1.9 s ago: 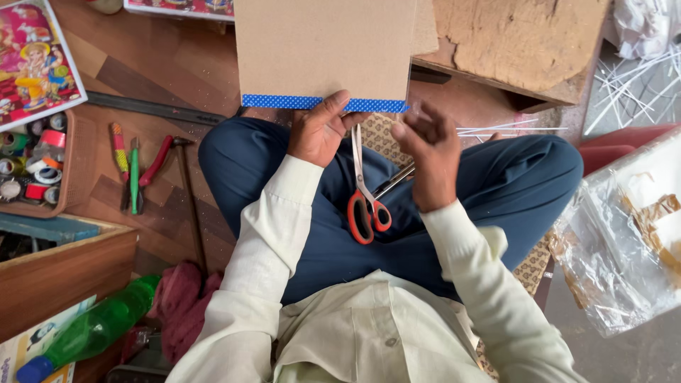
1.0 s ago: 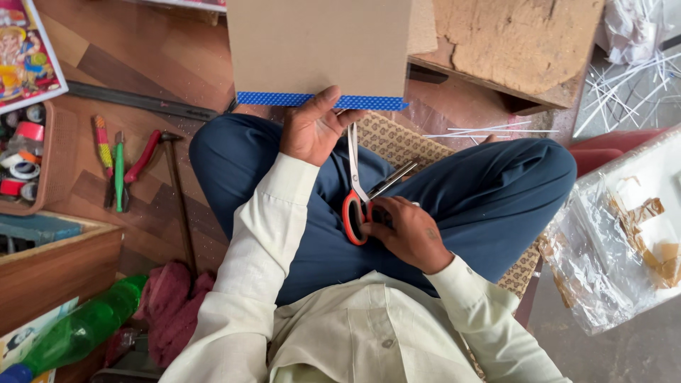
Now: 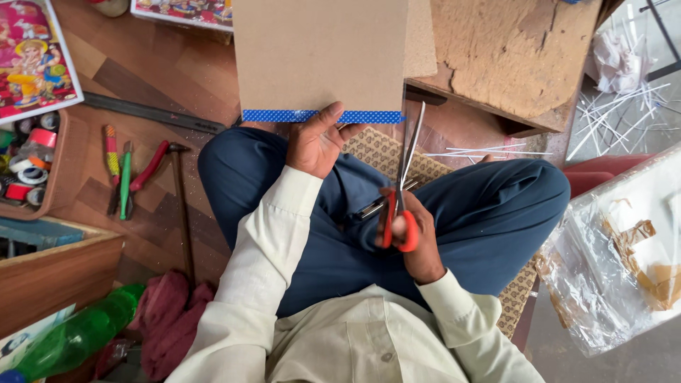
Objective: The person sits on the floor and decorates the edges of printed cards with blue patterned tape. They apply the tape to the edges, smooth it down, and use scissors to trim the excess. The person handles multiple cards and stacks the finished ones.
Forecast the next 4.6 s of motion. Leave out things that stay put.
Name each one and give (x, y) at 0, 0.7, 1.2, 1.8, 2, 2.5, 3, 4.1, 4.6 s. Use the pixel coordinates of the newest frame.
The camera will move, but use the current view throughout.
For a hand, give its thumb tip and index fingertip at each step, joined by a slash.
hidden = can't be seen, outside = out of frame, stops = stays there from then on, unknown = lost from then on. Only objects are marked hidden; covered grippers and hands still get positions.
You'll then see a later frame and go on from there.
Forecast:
printed deity card with brown backing and blue taped edges: (320, 51) (329, 56) (333, 56) (342, 45) (346, 43) (358, 41) (366, 42) (386, 38) (397, 42)
orange-handled scissors: (400, 189) (396, 170) (395, 176) (402, 159) (402, 157) (408, 157) (411, 158) (441, 124) (461, 106)
left hand: (336, 108)/(339, 87) (341, 111)/(344, 97) (343, 111)/(345, 95) (347, 117)/(349, 98) (350, 117)/(353, 96) (355, 121)/(358, 103) (356, 123)/(360, 100) (360, 131)/(365, 113) (363, 136)/(365, 123)
right hand: (393, 220)/(381, 194) (379, 196)/(381, 169) (372, 199)/(381, 172) (375, 180)/(387, 158) (378, 176)/(388, 154) (381, 167)/(393, 143) (386, 164)/(396, 143) (410, 122)/(421, 102) (429, 102)/(441, 89)

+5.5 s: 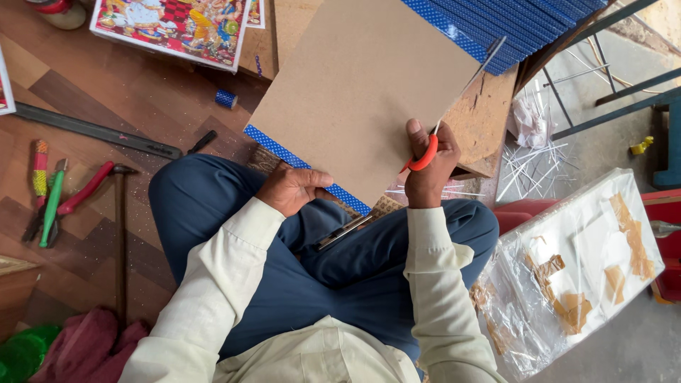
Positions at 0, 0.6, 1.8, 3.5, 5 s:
printed deity card with brown backing and blue taped edges: (364, 98) (340, 97) (384, 84) (346, 93) (346, 93)
orange-handled scissors: (436, 130) (475, 131) (460, 143) stops
roll of blue polka-dot tape: (226, 99) (226, 99) (226, 99) (249, 100) (306, 178)
left hand: (324, 176)/(325, 169) (316, 155)/(322, 139) (314, 152)/(296, 95) (249, 116)/(244, 85) (321, 187)/(307, 176)
right hand: (413, 121)/(415, 126) (448, 146)/(482, 133) (384, 124)/(376, 121) (429, 325)/(458, 319) (405, 152)/(412, 159)

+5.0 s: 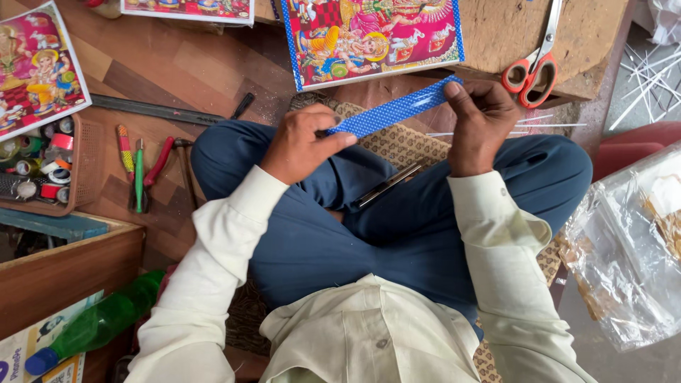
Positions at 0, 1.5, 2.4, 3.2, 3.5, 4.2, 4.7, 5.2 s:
printed deity card with brown backing and blue taped edges: (372, 27) (374, 49) (380, 49) (379, 53) stops
roll of blue polka-dot tape: (323, 133) (280, 94) (282, 94) (282, 93) (281, 94) (280, 89) (280, 90) hidden
left hand: (351, 140)/(336, 129) (302, 96)/(294, 94) (306, 92)/(296, 91) stops
right hand: (457, 83)/(466, 90) (475, 62)/(474, 73) (478, 61)/(484, 75) (478, 60)/(483, 73) (478, 59)/(483, 74) (476, 59)/(480, 72) (476, 58)/(479, 72) (473, 60)/(474, 58)

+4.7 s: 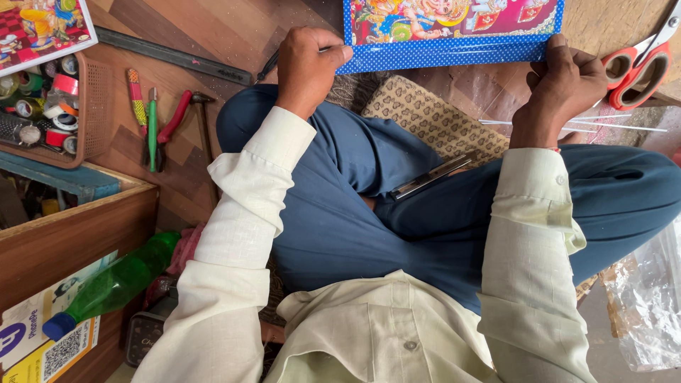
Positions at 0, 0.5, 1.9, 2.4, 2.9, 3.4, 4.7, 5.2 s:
printed deity card with brown backing and blue taped edges: (453, 21) (451, 23) outside outside outside outside outside outside
orange-handled scissors: (649, 49) (649, 49) (669, 22) (654, 39) (425, 166) (372, 139) (410, 180) (410, 184)
roll of blue polka-dot tape: (326, 54) hidden hidden hidden hidden hidden hidden (299, 33)
left hand: (350, 50)/(342, 46) (349, 54)/(343, 49) (343, 53)/(345, 54) (363, 54)/(363, 55) (365, 51)/(361, 53) (362, 50)/(362, 53) (302, 25)/(323, 2) (290, 36)/outside
right hand: (564, 35)/(561, 53) (561, 37)/(561, 34) (588, 43)/(617, 20) (630, 52)/(646, 56) (430, 173)/(418, 175) (371, 147)/(366, 143) (408, 210)/(421, 182) (439, 42)/(415, 39)

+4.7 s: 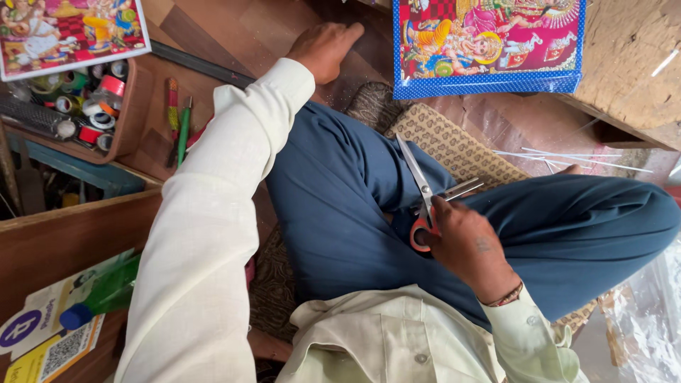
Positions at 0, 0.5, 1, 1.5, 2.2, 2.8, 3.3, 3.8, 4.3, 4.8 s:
printed deity card with brown backing and blue taped edges: (487, 38) (489, 40) (527, 49) (606, 127) (493, 132) (471, 128) (457, 121) (455, 116) (454, 127) (475, 127)
left hand: (333, 54)/(354, 36) (320, 63)/(337, 23) (377, 53)/(374, 30) (465, 42)/outside (383, 64)/(381, 54) (373, 84)/(374, 90) (375, 64)/(372, 77) (371, 66)/(368, 73) (360, 74)/(360, 67) (437, 95)/(446, 93)
right hand: (423, 226)/(435, 201) (459, 77)/(434, 74) (471, 105)/(476, 93) (648, 205)/(665, 190) (611, 135)/(608, 147) (587, 148)/(587, 163) (475, 139)/(485, 112) (476, 122)/(481, 107) (468, 131)/(476, 123) (489, 127)/(489, 111)

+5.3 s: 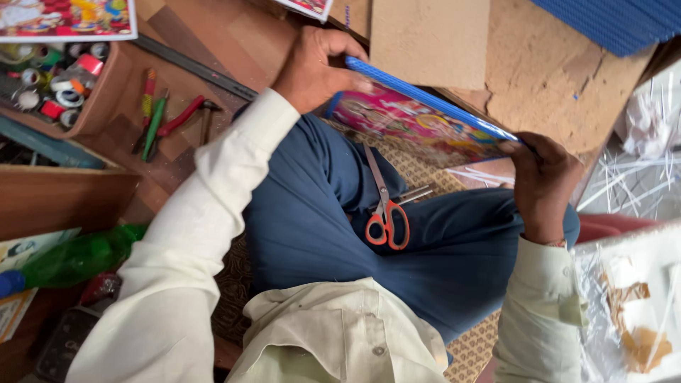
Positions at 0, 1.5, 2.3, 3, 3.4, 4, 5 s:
printed deity card with brown backing and blue taped edges: (422, 117) (496, 136) (474, 151) (480, 156) (478, 146) (438, 142) (489, 130)
left hand: (370, 84)/(365, 66) (509, 142)/(524, 121) (524, 136)/(530, 127) (528, 157)/(549, 131) (522, 149)/(540, 133) (515, 132)/(537, 98) (470, 61)/(468, 55)
right hand: (509, 143)/(514, 144) (530, 147)/(546, 122) (551, 139)/(547, 126) (549, 146)/(556, 132) (535, 146)/(550, 129) (535, 130)/(547, 115) (560, 148)/(577, 120)

